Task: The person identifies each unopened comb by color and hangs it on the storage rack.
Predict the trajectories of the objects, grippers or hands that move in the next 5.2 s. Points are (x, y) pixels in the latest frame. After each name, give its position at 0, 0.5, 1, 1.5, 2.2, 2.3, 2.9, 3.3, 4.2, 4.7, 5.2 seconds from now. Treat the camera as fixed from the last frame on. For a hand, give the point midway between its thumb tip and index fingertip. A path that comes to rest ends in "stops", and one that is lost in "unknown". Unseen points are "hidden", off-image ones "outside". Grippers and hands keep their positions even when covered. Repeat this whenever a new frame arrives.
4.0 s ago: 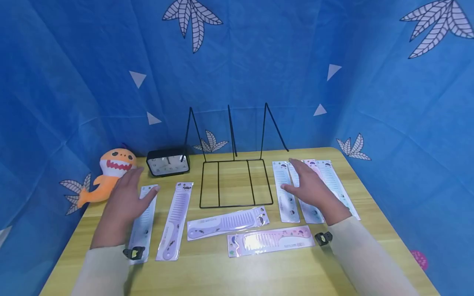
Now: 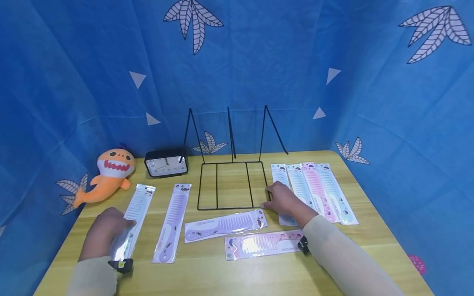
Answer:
packaged light blue comb: (133, 220) (125, 212) (131, 194) (140, 184) (166, 189) (171, 189) (182, 193) (184, 192) (186, 189) (186, 182) (189, 169)
left hand: (130, 221) (120, 205) (126, 191) (138, 182) (165, 188) (168, 189) (179, 191) (182, 192) (182, 188) (183, 181) (186, 169)

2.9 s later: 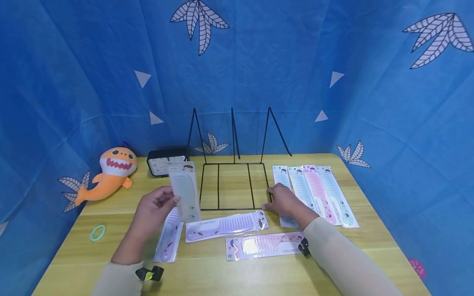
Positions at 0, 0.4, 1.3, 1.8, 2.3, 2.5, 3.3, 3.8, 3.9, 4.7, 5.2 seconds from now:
packaged light blue comb: (185, 192) (187, 192) (189, 188) (189, 182) (192, 168) (193, 164) (195, 149) (196, 145) stops
left hand: (182, 191) (184, 191) (185, 187) (186, 181) (189, 169) (190, 165) (192, 151) (194, 146) stops

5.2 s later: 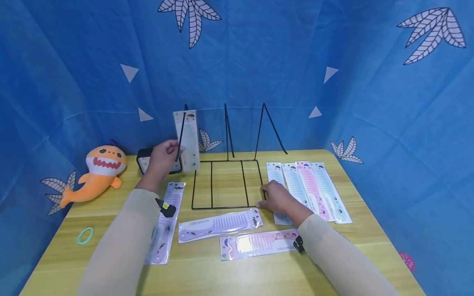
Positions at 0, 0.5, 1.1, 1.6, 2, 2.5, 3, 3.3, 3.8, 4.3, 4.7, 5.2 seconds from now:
packaged purple comb: (167, 223) (167, 223) (167, 223) (165, 222) (160, 216) (149, 213) (145, 186) (134, 177) (146, 179) (208, 197) (226, 189) (231, 188)
left hand: (185, 144) (178, 159) (174, 208) (168, 209) (158, 207) (147, 197) (137, 175) (128, 170) (141, 176) (199, 191) (218, 185) (224, 183)

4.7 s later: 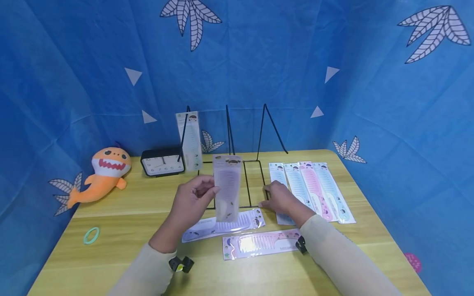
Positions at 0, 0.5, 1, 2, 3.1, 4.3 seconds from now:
packaged purple comb: (227, 189) (232, 188) (233, 187) (231, 180) (227, 150) (226, 142)
left hand: (220, 185) (226, 183) (226, 183) (225, 174) (222, 146) (221, 139)

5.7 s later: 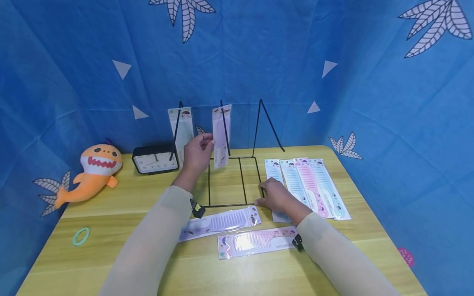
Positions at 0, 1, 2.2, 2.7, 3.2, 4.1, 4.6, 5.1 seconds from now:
packaged purple comb: (219, 224) (219, 224) (219, 222) (217, 221) (222, 210) (231, 187) (229, 185) (227, 185)
left hand: (215, 138) (210, 217) (206, 228) (202, 221) (206, 211) (217, 202) (220, 201) (221, 200)

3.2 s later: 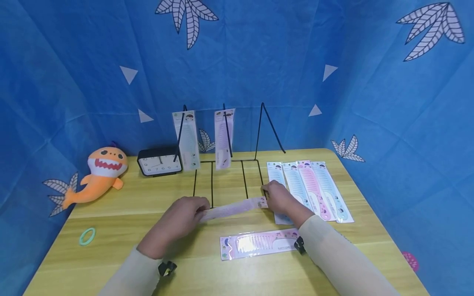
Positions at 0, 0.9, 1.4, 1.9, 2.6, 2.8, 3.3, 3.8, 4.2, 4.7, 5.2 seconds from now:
packaged purple comb: (224, 211) (234, 188) (231, 186) (230, 186) (229, 184) (229, 180) (228, 166) (226, 156) (225, 151) (225, 148) (224, 147)
left hand: (208, 212) (219, 203) (222, 202) (223, 201) (224, 200) (224, 195) (223, 181) (222, 171) (221, 166) stops

